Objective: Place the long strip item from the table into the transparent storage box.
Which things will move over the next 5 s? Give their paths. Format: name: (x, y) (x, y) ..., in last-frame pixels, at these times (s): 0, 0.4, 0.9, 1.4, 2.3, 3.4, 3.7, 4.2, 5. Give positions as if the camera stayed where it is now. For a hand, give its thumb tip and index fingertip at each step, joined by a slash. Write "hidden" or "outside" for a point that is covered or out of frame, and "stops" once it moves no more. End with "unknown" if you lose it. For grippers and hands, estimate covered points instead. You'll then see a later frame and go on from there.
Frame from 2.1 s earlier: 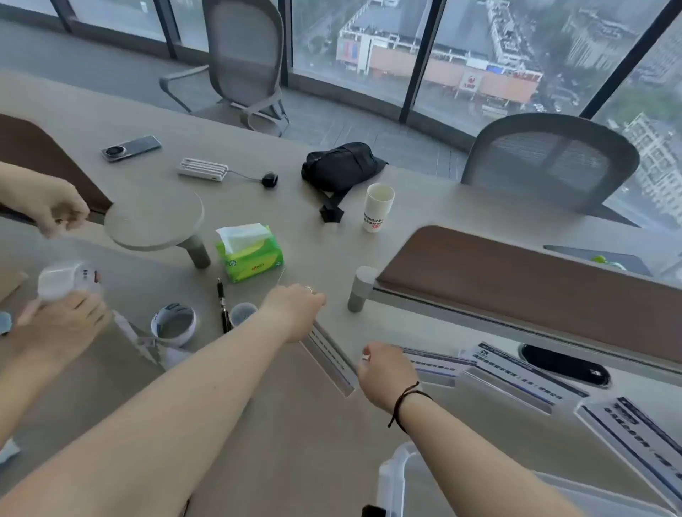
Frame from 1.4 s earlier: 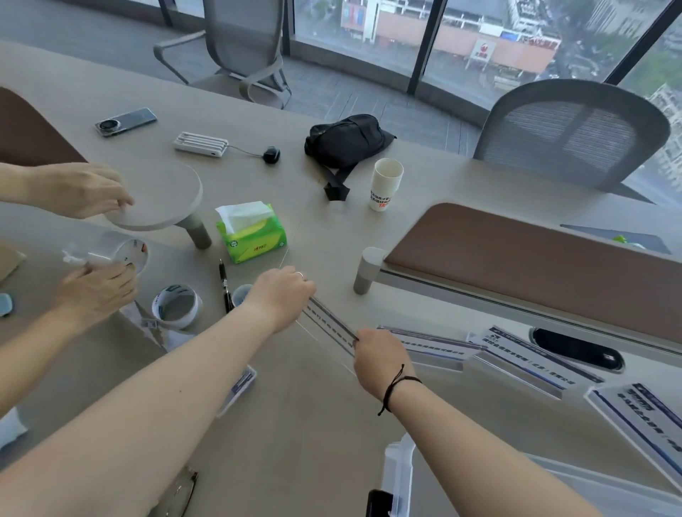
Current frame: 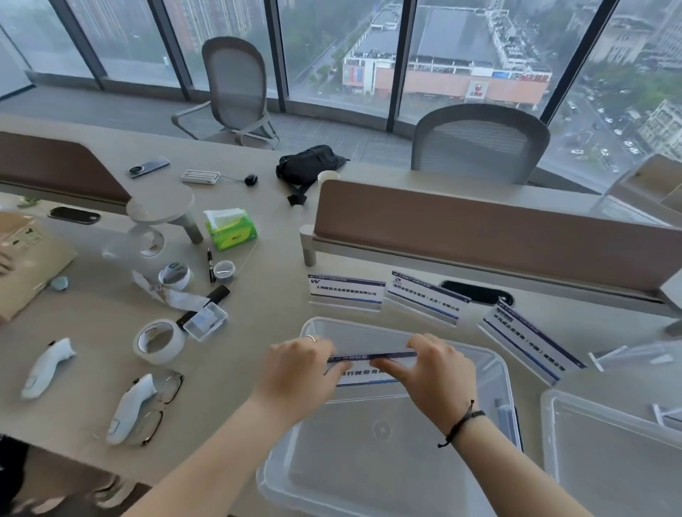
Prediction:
acrylic name sign with blue stripes: (368, 369) (356, 408) (332, 413) (331, 395) (322, 373) (316, 400) stops
acrylic name sign with blue stripes: (346, 292) (346, 292) (346, 292) (346, 292) (346, 292) (354, 289) (351, 291) (353, 300) (364, 280)
left hand: (347, 373)/(319, 374) (339, 413)/(322, 423) (298, 447)/(308, 443) (303, 436)/(304, 397) (305, 404)/(312, 387) (321, 273)/(322, 266) (316, 279)/(322, 277) (314, 286)/(326, 284) (332, 262)/(334, 263)
right hand: (372, 361)/(418, 368) (358, 400)/(382, 377) (331, 408)/(341, 381) (309, 407)/(324, 371) (311, 389)/(311, 391) (368, 282)/(370, 269) (368, 286)/(367, 276) (378, 300)/(373, 307) (393, 278)/(390, 281)

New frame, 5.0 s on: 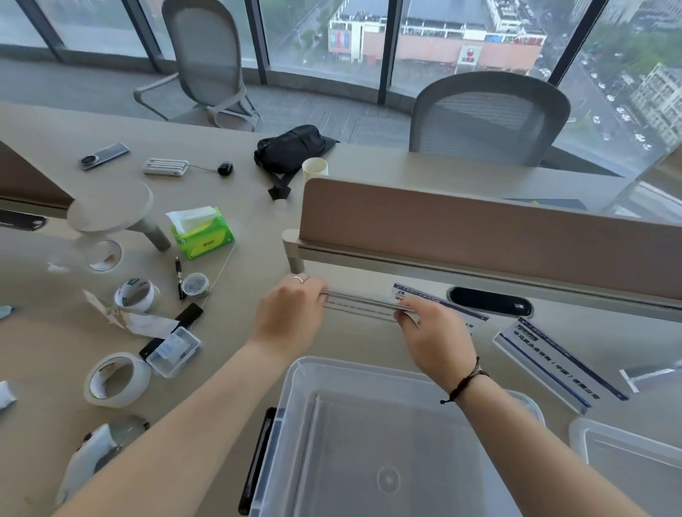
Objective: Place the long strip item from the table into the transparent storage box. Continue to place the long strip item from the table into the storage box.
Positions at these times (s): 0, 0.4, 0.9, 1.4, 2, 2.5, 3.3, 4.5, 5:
acrylic name sign with blue stripes: (362, 305) (391, 360) (389, 422) (369, 460) (353, 460) (342, 455) (334, 447) (312, 430) (294, 477)
left hand: (321, 291)/(324, 291) (344, 353)/(352, 351) (354, 439)/(358, 436) (354, 500)/(350, 503) (344, 512)/(340, 513) (330, 516)/(326, 502) (330, 516)/(322, 485) (307, 492)/(299, 469) (385, 404)/(384, 361)
right hand: (400, 309)/(396, 312) (431, 368)/(448, 377) (432, 427)/(444, 422) (393, 452)/(398, 430) (364, 476)/(368, 399) (339, 482)/(349, 399) (321, 484)/(333, 399) (297, 473)/(322, 395) (380, 405)/(374, 363)

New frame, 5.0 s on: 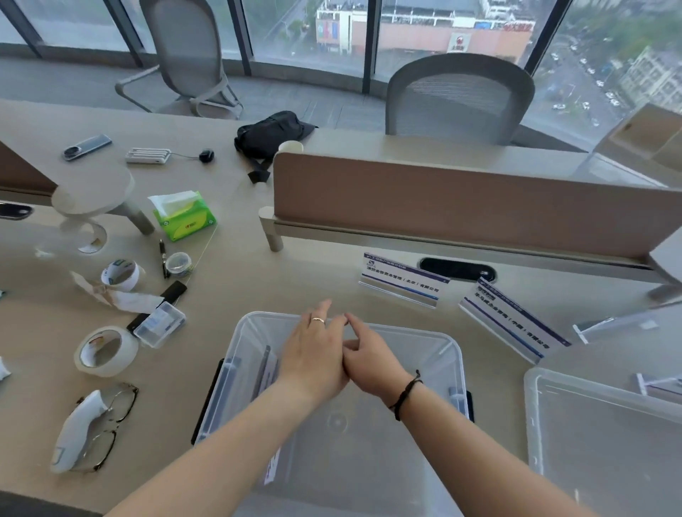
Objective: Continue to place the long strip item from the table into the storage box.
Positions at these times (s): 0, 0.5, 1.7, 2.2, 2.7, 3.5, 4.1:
acrylic name sign with blue stripes: (403, 280) (401, 276) (397, 289) (399, 278) (376, 285) (343, 408) (335, 419)
left hand: (345, 348)/(345, 313) (391, 282)/(385, 261) (369, 272)/(367, 278) (381, 263)/(365, 267) (355, 285)/(335, 286) (325, 425)/(295, 451) (316, 444)/(300, 467)
right hand: (341, 350)/(338, 317) (422, 277)/(430, 259) (428, 286)/(423, 285) (422, 270)/(430, 270) (403, 281)/(419, 276) (360, 398)/(373, 386) (347, 400)/(345, 384)

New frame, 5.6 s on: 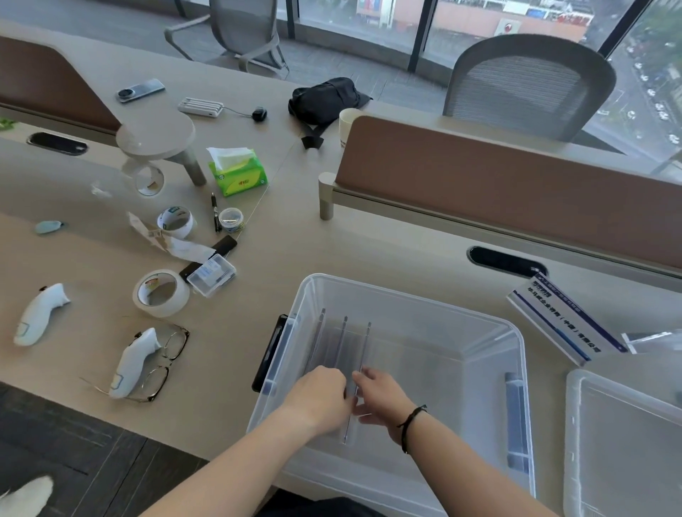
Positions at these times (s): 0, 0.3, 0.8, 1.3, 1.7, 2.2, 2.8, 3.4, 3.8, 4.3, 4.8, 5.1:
acrylic name sign with blue stripes: (358, 378) (358, 379) (358, 361) stops
acrylic name sign with blue stripes: (566, 318) (566, 318) (566, 318) (566, 318) (566, 318) (572, 327) (556, 322) (605, 302) (574, 302) (460, 332) (421, 387) (410, 393)
left hand: (353, 395)/(340, 412) (355, 379)/(338, 400) (391, 357)/(381, 369) (510, 344)/(504, 357) (612, 337)/(609, 340) (578, 315)/(576, 286) (561, 296)/(550, 294) (611, 281)/(591, 277) (576, 284)/(547, 283) (451, 325)/(423, 332) (410, 391)/(391, 405) (399, 404)/(386, 422)
right hand: (354, 374)/(358, 366) (354, 375)/(354, 371) (391, 358)/(377, 364) (510, 341)/(481, 343) (615, 338)/(602, 338) (616, 339)/(615, 325) (604, 337)/(591, 328) (661, 311)/(654, 314) (632, 300)/(651, 322) (493, 330)/(540, 343) (433, 374)/(446, 361) (418, 385)/(426, 366)

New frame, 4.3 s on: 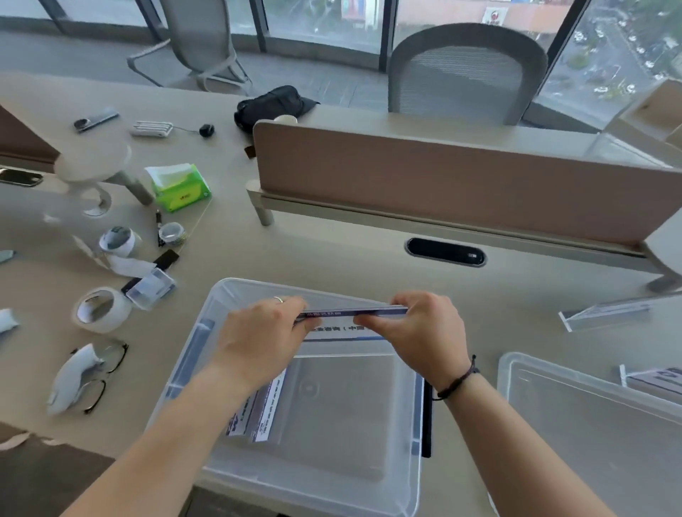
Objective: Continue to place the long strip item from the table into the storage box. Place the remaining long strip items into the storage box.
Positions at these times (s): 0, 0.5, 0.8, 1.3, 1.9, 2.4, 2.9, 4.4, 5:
acrylic name sign with blue stripes: (346, 323) (328, 380) (324, 387) (323, 379) (316, 388) (305, 385) (305, 384) hidden hidden
left hand: (318, 316)/(297, 326) (303, 384)/(284, 400) (300, 399)/(285, 417) (299, 406)/(283, 423) (303, 409)/(301, 408) (289, 398)/(291, 394) (288, 394)/(291, 396) (589, 327)/(570, 340) outside
right hand: (357, 318)/(409, 327) (331, 366)/(348, 353) (325, 379)/(337, 360) (329, 375)/(343, 324) (297, 396)/(319, 354) (291, 387)/(309, 354) (288, 381)/(309, 353) (573, 351)/(555, 331) outside

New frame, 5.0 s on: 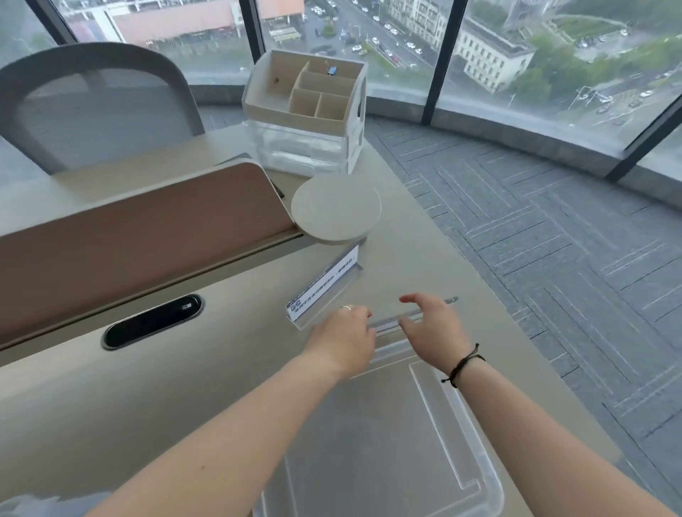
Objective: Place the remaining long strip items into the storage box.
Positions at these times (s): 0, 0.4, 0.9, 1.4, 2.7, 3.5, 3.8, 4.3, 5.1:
acrylic name sign with blue stripes: (396, 321) (395, 328) (366, 314) (276, 338) outside outside outside outside outside
left hand: (370, 324)/(369, 310) (356, 329)/(359, 329) (327, 315)/(314, 317) (186, 377)/(121, 400) outside outside outside outside outside
right hand: (403, 318)/(399, 300) (421, 314)/(420, 311) (384, 311)/(390, 306) (240, 360)/(254, 351) outside outside outside outside outside

